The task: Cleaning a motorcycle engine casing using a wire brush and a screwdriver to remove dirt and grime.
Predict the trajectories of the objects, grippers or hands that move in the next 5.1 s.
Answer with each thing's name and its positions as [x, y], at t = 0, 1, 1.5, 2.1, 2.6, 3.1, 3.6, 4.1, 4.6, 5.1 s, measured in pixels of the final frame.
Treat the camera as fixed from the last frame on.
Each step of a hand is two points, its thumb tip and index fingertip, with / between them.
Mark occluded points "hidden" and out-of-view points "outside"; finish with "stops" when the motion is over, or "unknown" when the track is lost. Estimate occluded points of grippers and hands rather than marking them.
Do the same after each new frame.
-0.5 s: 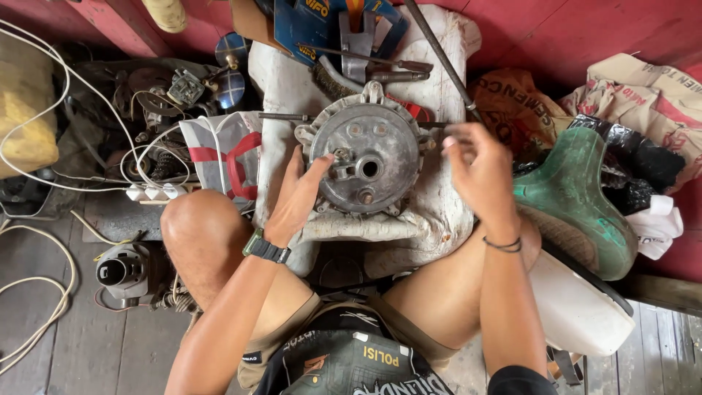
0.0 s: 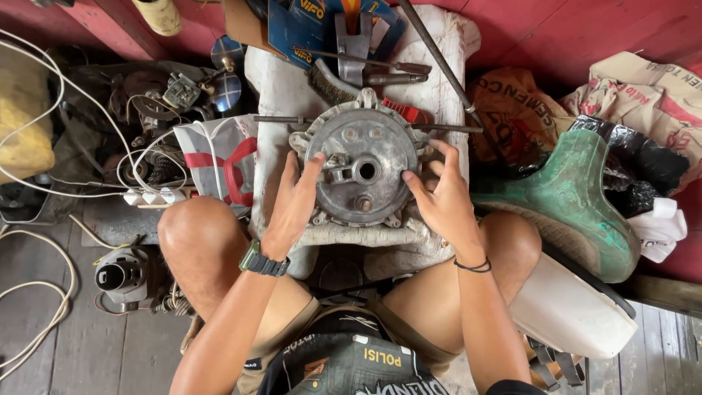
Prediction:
round grey metal engine casing: [361, 163] [364, 170] [364, 177] [363, 181] [363, 181] [361, 174] [360, 176] [359, 175] [363, 170] [363, 170]
left hand: [324, 152]/[292, 156] [333, 172]/[292, 165] [333, 174]/[291, 174] [340, 171]/[293, 168] [338, 170]/[293, 169] [337, 164]/[291, 162] [342, 171]/[290, 161] [347, 184]/[287, 155] [335, 214]/[286, 167] [353, 215]/[311, 166]
right hand: [408, 175]/[433, 145] [414, 173]/[430, 144] [411, 176]/[428, 150] [357, 108]/[357, 102] [372, 110]/[357, 106] [374, 103]/[359, 98] [375, 104]/[367, 95] [380, 95]/[380, 91] [555, 204]/[554, 190] [560, 276]/[568, 275]

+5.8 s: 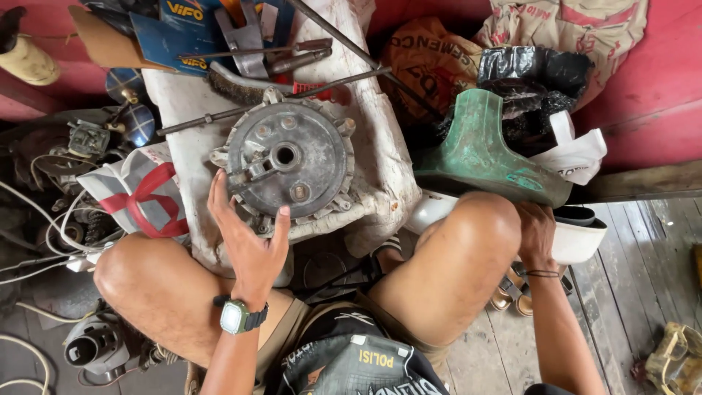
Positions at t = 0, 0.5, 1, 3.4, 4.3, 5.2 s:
green plastic stool with woven-pattern top: [483, 157] [483, 157] [483, 157] hidden [496, 57] [496, 57]
white plastic cover with black rim: [537, 233] [536, 243] [529, 242] [504, 179] [503, 194] [503, 194]
right hand: [509, 207]/[515, 223] [526, 218]/[527, 225] [528, 222]/[534, 250] [520, 162]/[520, 168] [554, 186]/[547, 184] [289, 72]/[291, 76]

